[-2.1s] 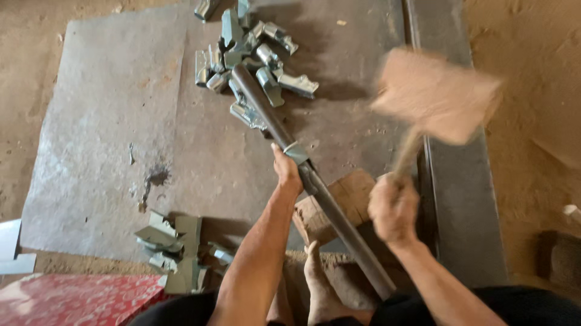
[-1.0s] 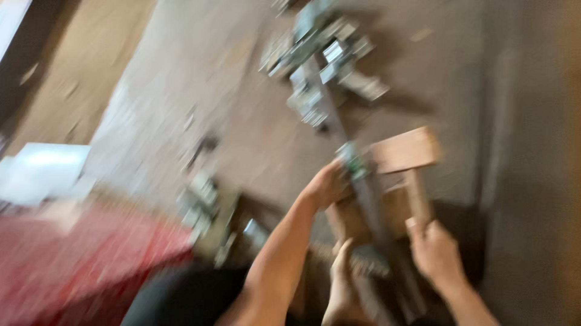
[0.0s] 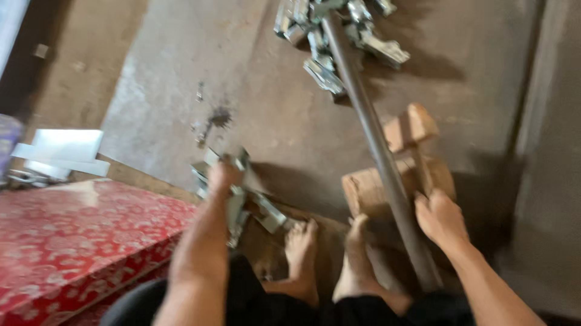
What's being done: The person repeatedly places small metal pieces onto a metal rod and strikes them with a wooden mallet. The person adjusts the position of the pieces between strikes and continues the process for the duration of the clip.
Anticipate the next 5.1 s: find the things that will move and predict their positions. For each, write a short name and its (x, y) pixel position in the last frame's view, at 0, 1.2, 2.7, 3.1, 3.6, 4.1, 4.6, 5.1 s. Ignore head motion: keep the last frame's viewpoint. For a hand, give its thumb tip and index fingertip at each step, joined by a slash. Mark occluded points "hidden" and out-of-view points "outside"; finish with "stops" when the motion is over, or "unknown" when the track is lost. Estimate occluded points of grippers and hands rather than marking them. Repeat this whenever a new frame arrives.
wooden mallet: (413, 138) (420, 136) (519, 124) (456, 136) (560, 105) (523, 124) (454, 130) (556, 116)
small sheet-metal piece with green mark: (227, 165) (281, 106) (379, 126) (375, 126) (374, 130) (373, 133) (371, 135) (372, 140)
left hand: (236, 168)/(232, 169) (286, 108)/(282, 95) (379, 112)/(350, 112) (383, 101)/(354, 111) (374, 105)/(372, 111) (369, 105)/(374, 118) (359, 113)/(381, 117) (355, 116)/(385, 119)
right hand: (417, 194)/(429, 204) (429, 191)/(439, 204) (507, 194)/(499, 204) (467, 194)/(472, 205) (507, 179)/(490, 200) (494, 169)/(478, 191) (460, 178)/(456, 197) (502, 165)/(490, 196)

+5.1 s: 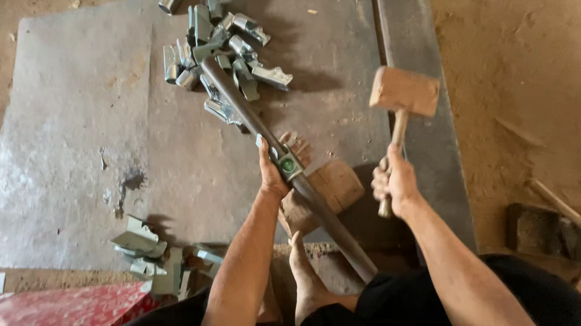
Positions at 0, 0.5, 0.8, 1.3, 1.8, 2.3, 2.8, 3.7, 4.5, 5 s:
wooden mallet: (402, 105) (407, 104) (320, 122) (310, 123) (324, 121) (392, 79) (307, 130) (329, 121) (344, 139) (329, 136)
small sheet-metal piece with green mark: (283, 159) (270, 148) (260, 162) (280, 154) (284, 165) (280, 156) (277, 151) (282, 149) (190, 92) (190, 92)
small sheet-metal piece: hidden hidden hidden hidden hidden hidden hidden hidden (139, 246) (167, 195)
small sheet-metal piece: hidden hidden hidden hidden hidden hidden hidden hidden (144, 228) (187, 195)
left hand: (259, 143)/(289, 137) (276, 193)/(295, 162) (278, 173)/(281, 168) (271, 127)/(260, 127) (253, 125)/(259, 141) (244, 134)/(262, 146) (248, 135)/(270, 135) (266, 140)/(285, 141) (139, 244)/(137, 234) (169, 192)/(164, 194)
right hand: (383, 152)/(384, 179) (355, 165)/(355, 175) (333, 180)/(347, 187) (333, 174)/(343, 183) (335, 174)/(336, 183) (366, 158)/(362, 181) (331, 173)/(342, 185) (348, 177)/(353, 190) (366, 190)/(380, 196) (349, 184)/(360, 190)

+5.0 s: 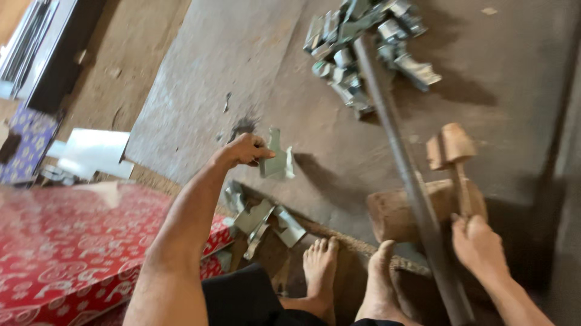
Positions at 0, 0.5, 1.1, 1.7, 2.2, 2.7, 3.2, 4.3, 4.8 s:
wooden mallet: (453, 158) (504, 133) (442, 176) (550, 147) outside outside (458, 157) (467, 162) (501, 151)
small sheet-metal piece: (271, 156) (379, 117) (388, 128) (400, 139) (396, 145) (391, 149) (388, 147) (387, 153) (382, 144)
left hand: (275, 154)/(269, 154) (372, 107)/(375, 102) (406, 125)/(393, 121) (406, 129)/(379, 129) (406, 117)/(383, 130) (398, 118)/(396, 129) (392, 121)/(404, 133) (396, 130)/(391, 128) (411, 169)/(420, 165)
right hand: (457, 218)/(467, 229) (476, 207)/(480, 211) (458, 217)/(470, 232) (545, 214)/(535, 217) (553, 208)/(533, 220) (571, 199)/(537, 212) (476, 205)/(466, 219) (477, 199)/(469, 226) (460, 199)/(464, 200)

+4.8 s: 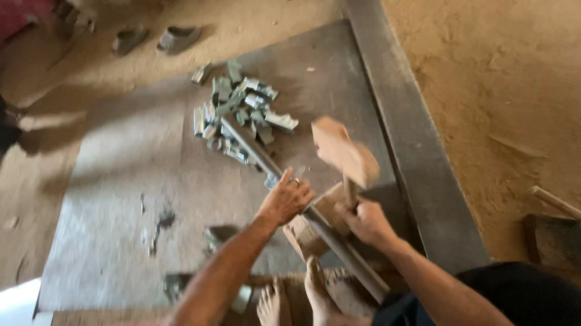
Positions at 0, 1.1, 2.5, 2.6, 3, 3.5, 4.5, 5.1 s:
wooden mallet: (346, 160) (321, 159) (300, 162) (317, 145) (345, 152) (325, 178) (349, 197) (328, 191)
small sheet-metal piece: (281, 187) (291, 194) (286, 187) (288, 185) (294, 196) (234, 129) stops
small sheet-metal piece: (218, 238) (218, 238) (218, 238) (218, 238) (218, 238) (218, 238) (287, 180) (286, 174)
left hand: (306, 197)/(311, 192) (266, 174)/(261, 179) (278, 169)/(288, 169) (282, 169)/(290, 168) (271, 182)/(295, 185) (204, 186)/(183, 185) (283, 166)/(276, 170) (285, 166)/(270, 176)
right hand: (339, 204)/(345, 203) (336, 197)/(341, 201) (332, 204)/(341, 213) (342, 204)/(346, 213) (356, 204)/(361, 220) (345, 218)/(357, 232) (351, 219)/(357, 209) (353, 218)/(365, 221)

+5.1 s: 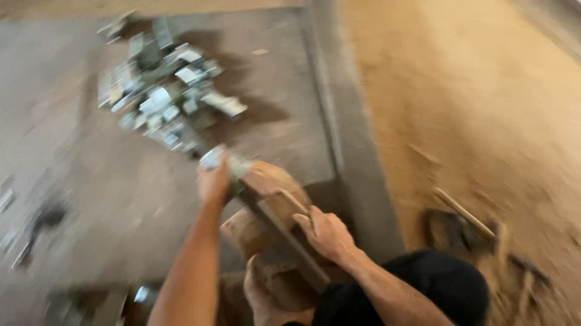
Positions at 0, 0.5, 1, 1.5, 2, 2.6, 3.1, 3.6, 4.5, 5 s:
wooden mallet: (275, 186) (287, 158) (390, 126) (279, 169) (337, 133) (311, 142) (275, 179) (303, 148) (283, 130) (310, 119)
small sheet-metal piece: (227, 164) (212, 162) (232, 171) (231, 177) (231, 177) (230, 179) (228, 179) (220, 197) (225, 174) (222, 175)
left hand: (225, 154)/(205, 163) (227, 145)/(214, 160) (219, 151)/(219, 163) (215, 154)/(220, 159) (206, 160)/(226, 162) (201, 167)/(233, 160) (210, 152)/(205, 155) (214, 195)/(224, 191) (194, 148)/(209, 162) (187, 150)/(206, 160)
right hand: (299, 215)/(309, 218) (308, 206)/(318, 217) (339, 178)/(330, 194) (294, 194)/(299, 209) (311, 185)/(307, 205) (316, 177)/(309, 196) (295, 201)/(305, 220) (310, 188)/(312, 200) (291, 182)/(291, 184) (298, 183)/(295, 191)

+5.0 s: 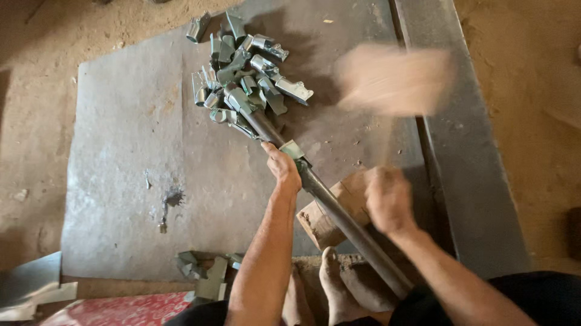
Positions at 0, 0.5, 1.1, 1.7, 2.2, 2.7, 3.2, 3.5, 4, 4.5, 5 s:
wooden mallet: (394, 93) (329, 129) (324, 137) (403, 164) (327, 143) (400, 130) (396, 165) (355, 182) (371, 172) (463, 148) (359, 156)
small sheet-metal piece: (297, 163) (292, 158) (296, 161) (260, 130) stops
small sheet-metal piece with green mark: (242, 266) (242, 266) (242, 266) (243, 270) (245, 274) (229, 179) (304, 162) (300, 158) (304, 160) (306, 159) (302, 162)
left hand: (262, 141)/(281, 147) (269, 144)/(292, 141) (287, 141)/(298, 145) (239, 120)/(243, 121) (242, 245)/(230, 250) (223, 177)/(228, 171) (303, 144)/(284, 150) (304, 145)/(295, 146) (301, 144)/(292, 144) (297, 138)/(278, 153) (295, 142)/(294, 151)
right hand: (380, 173)/(376, 183) (360, 176)/(366, 189) (348, 192)/(354, 201) (373, 184)/(377, 185) (356, 192)/(365, 202) (413, 202)/(421, 206) (412, 212)/(416, 203) (388, 217)/(405, 218) (390, 214)/(400, 217) (423, 198)/(414, 206) (390, 196)/(398, 204)

